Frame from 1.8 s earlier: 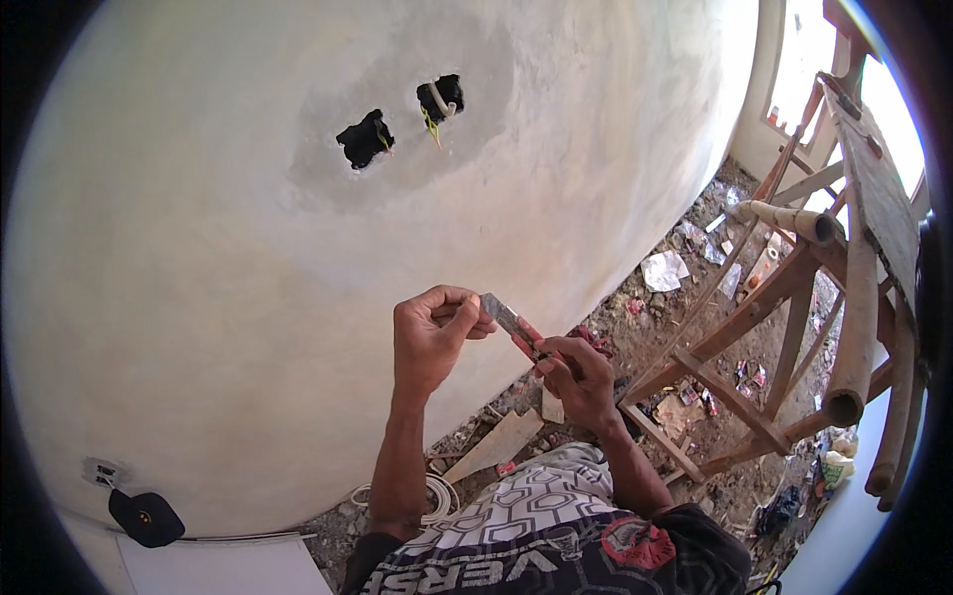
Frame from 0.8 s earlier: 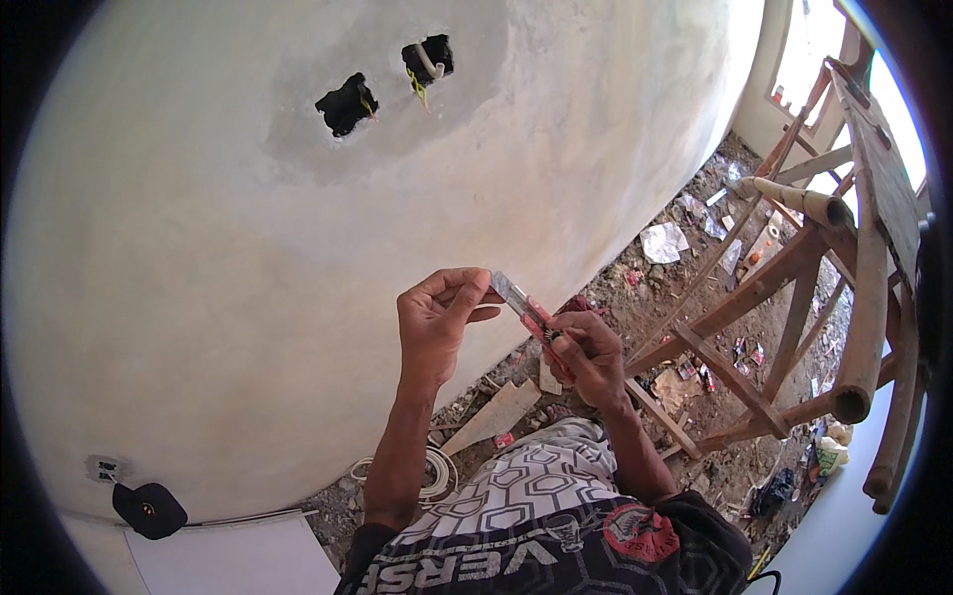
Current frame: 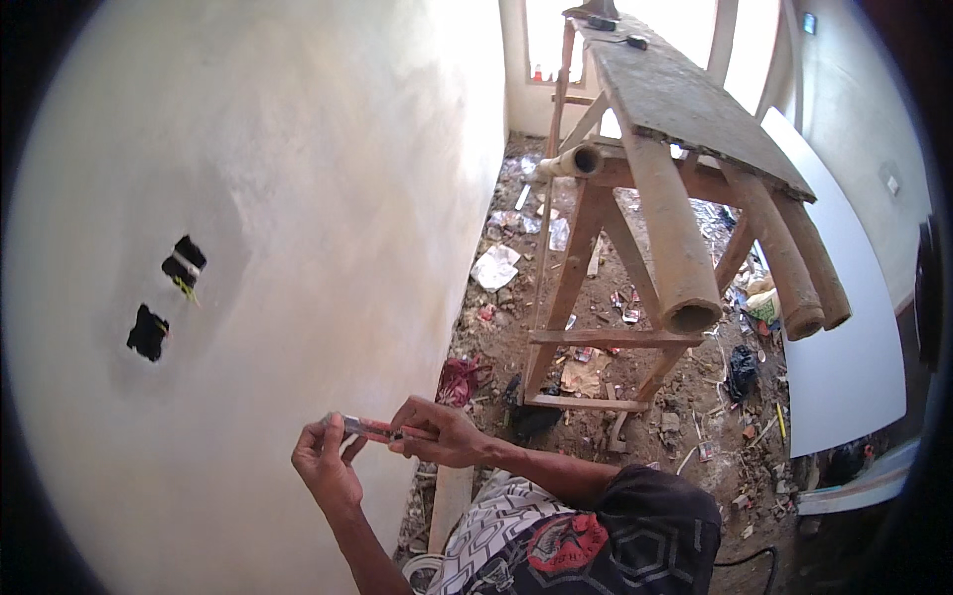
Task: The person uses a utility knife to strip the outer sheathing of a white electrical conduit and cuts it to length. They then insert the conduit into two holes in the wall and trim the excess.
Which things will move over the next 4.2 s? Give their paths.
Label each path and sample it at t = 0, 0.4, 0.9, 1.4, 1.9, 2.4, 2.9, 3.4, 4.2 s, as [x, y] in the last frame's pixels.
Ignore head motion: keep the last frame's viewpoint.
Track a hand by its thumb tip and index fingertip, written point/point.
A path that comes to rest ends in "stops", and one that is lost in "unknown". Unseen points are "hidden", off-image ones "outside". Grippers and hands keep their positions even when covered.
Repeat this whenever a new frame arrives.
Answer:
red utility knife: [378, 431] [422, 415] [378, 414] [363, 338] [330, 278] [278, 254] [234, 271] stops
white sheathed electrical cable: [186, 265] [186, 265] [186, 265] [189, 258] [197, 262] [201, 263] [207, 277] hidden hidden
left hand: [332, 417]/[336, 425] [377, 401]/[384, 405] [332, 398]/[340, 401] [218, 268]/[201, 260] [228, 282]/[221, 265] [229, 296]/[225, 267] [211, 297]/[202, 283] [198, 280]/[183, 268] [199, 279]/[188, 266]
right hand: [395, 447]/[388, 423] [441, 426]/[446, 421] [397, 423]/[397, 419] [379, 352]/[363, 330] [322, 292]/[315, 287] [271, 271]/[274, 258] [224, 273]/[227, 260] [221, 276]/[222, 265] [220, 274]/[219, 261]

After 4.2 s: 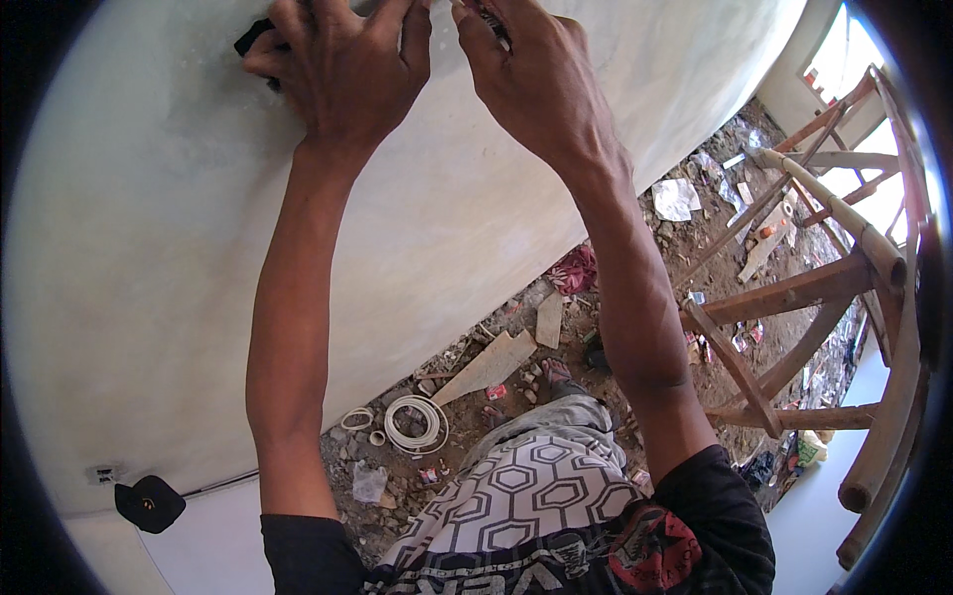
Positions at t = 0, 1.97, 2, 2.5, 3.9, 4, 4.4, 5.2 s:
red utility knife: [490, 21] outside outside outside outside outside outside [499, 16]
right hand: [476, 6]/outside [482, 25]/[496, 13] [483, 25]/[497, 13] [484, 21]/[498, 10] [491, 20]/[511, 7] [490, 18]/[510, 8] [492, 17]/[507, 7] [508, 53]/[523, 33]

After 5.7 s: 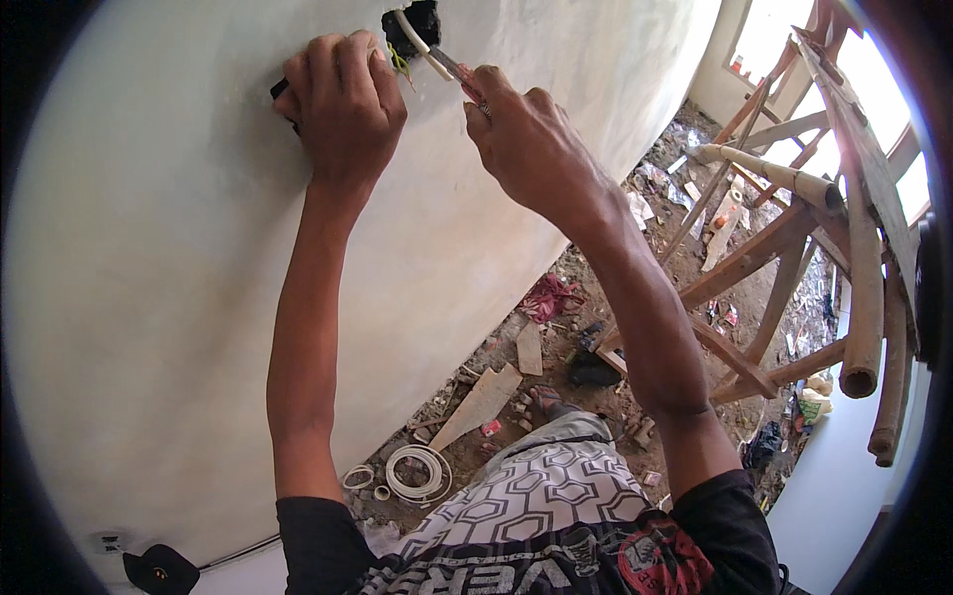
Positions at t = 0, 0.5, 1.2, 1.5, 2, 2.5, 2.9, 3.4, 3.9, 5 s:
red utility knife: [471, 86] [471, 95] [478, 107] [479, 113] [483, 129] [500, 107] [468, 89] [469, 93] [472, 89] [463, 97]
left hand: [383, 53]/[374, 38] [415, 44]/outside [417, 53]/outside [416, 58]/outside [416, 56]/outside [410, 45]/outside [411, 45]/outside [413, 46]/outside [397, 38]/outside [378, 37]/outside
right hand: [478, 112]/[485, 88] [481, 135]/[486, 105] [481, 137]/[486, 115] [481, 148]/[491, 123] [484, 161]/[494, 133] [498, 130]/[515, 120] [467, 115]/[486, 114] [466, 118]/[485, 117] [468, 109]/[483, 112] [456, 125]/[479, 128]

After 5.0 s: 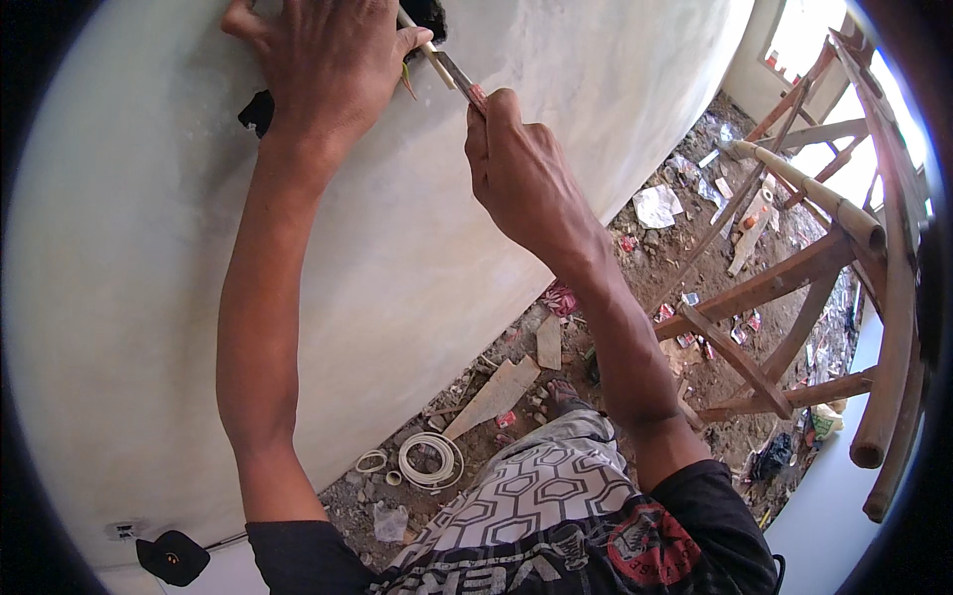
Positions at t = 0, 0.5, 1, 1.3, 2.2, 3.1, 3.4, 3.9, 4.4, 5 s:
red utility knife: [476, 100] [477, 105] [478, 113] [475, 120] [476, 134] [475, 139] [473, 140] [472, 142] [469, 144] [472, 151]
right hand: [469, 132]/[495, 136] [468, 135]/[496, 142] [471, 136]/[498, 146] [467, 141]/[494, 148] [462, 145]/[484, 156] [459, 145]/[477, 149] [457, 146]/[475, 150] [458, 149]/[473, 148] [456, 153]/[469, 141] [457, 162]/[471, 149]

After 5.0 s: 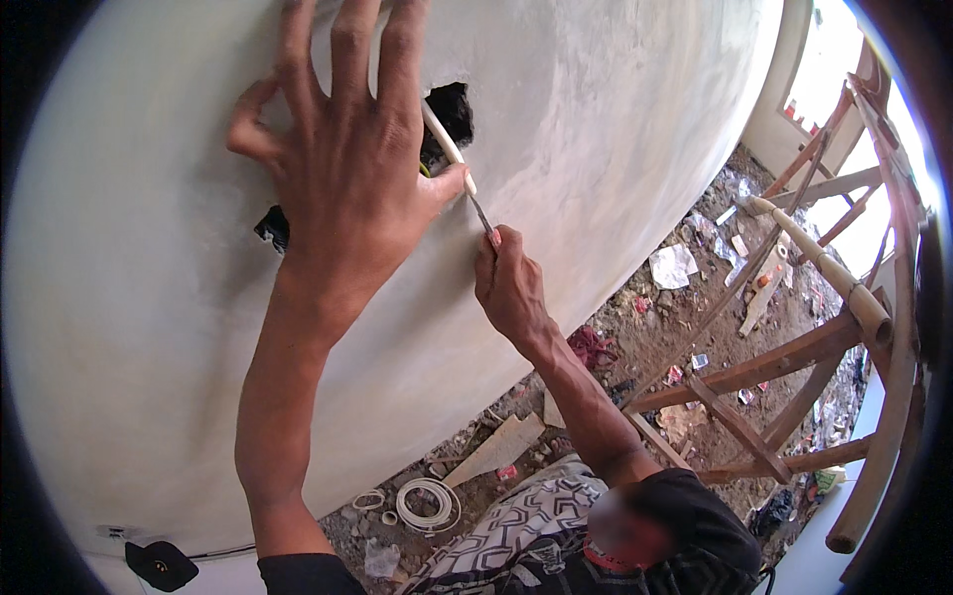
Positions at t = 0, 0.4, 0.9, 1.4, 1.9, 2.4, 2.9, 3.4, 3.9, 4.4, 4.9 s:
red utility knife: [494, 238] [504, 244] [499, 233] [503, 236] [507, 232] [499, 235] [503, 242] [496, 241] [502, 236] [509, 218] [518, 228]
left hand: [401, 131]/[390, 15] [409, 157]/[420, 3] [425, 168]/[387, 4] [398, 159]/[376, 6] unknown
right hand: [478, 248]/[494, 236] [485, 249]/[501, 239] [484, 244]/[499, 234] [488, 249]/[502, 242] [492, 244]/[507, 239] [484, 249]/[502, 247] [486, 250]/[498, 243] [480, 253]/[502, 256] [487, 251]/[510, 254] [521, 235]/[527, 222] [510, 242]/[524, 240]

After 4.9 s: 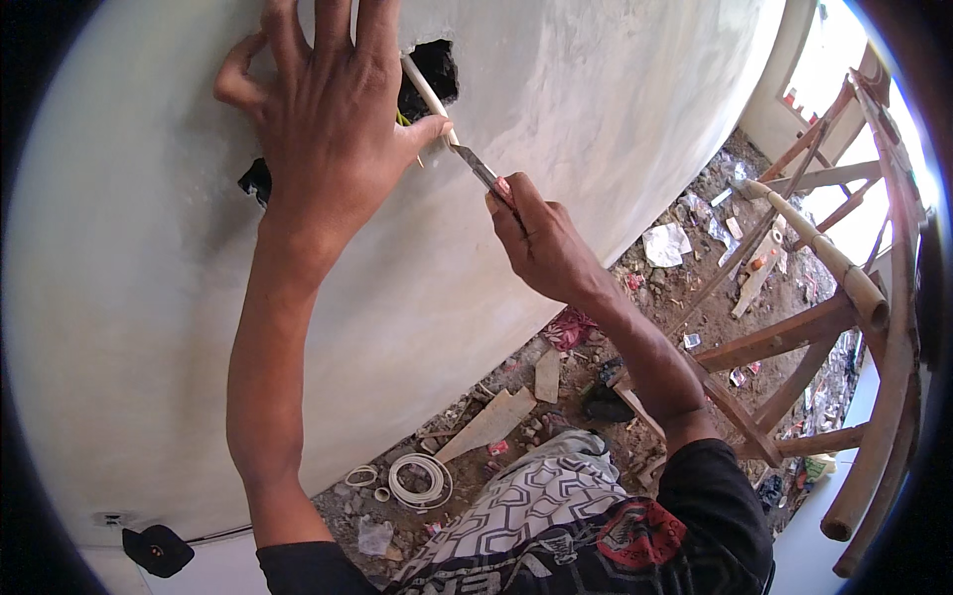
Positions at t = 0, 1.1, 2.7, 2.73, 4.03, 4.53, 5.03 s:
red utility knife: [502, 192] [489, 199] [483, 197] [485, 196] [484, 194] [527, 152] [499, 127]
left hand: [399, 122]/outside [382, 113]/outside [393, 108]/outside [393, 111]/outside [366, 101]/outside [419, 91]/outside [412, 165]/[400, 120]
right hand: [494, 205]/[508, 204] [476, 210]/[495, 212] [468, 212]/[481, 219] [472, 210]/[486, 216] [465, 201]/[482, 204] [483, 162]/[489, 165] [449, 145]/[450, 150]

